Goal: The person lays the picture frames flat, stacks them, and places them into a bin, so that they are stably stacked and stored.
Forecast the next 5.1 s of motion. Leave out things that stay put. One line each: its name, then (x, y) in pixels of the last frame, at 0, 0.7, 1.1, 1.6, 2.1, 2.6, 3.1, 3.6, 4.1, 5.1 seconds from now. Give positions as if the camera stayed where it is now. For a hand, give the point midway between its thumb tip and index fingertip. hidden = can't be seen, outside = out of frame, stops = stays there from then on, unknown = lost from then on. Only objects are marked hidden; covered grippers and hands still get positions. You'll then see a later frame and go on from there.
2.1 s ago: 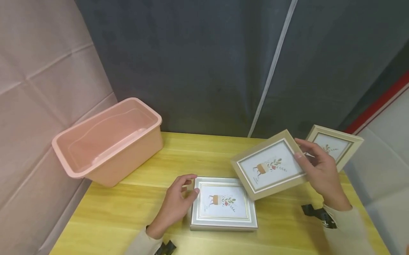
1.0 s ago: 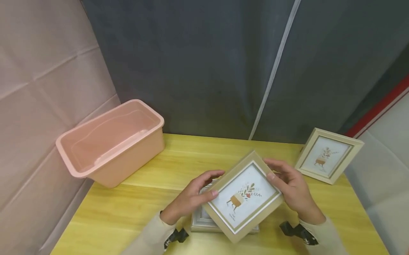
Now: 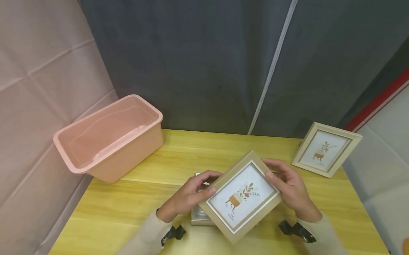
tan wooden picture frame: (242, 197) (232, 190) (232, 188) (230, 190) (228, 194) stops
left hand: (220, 183) (207, 181) (202, 183) (199, 181) (198, 181) (199, 183) stops
right hand: (265, 169) (260, 172) (260, 174) (256, 178) (254, 185) (253, 189) (252, 190) (256, 185) (262, 178) (303, 150)

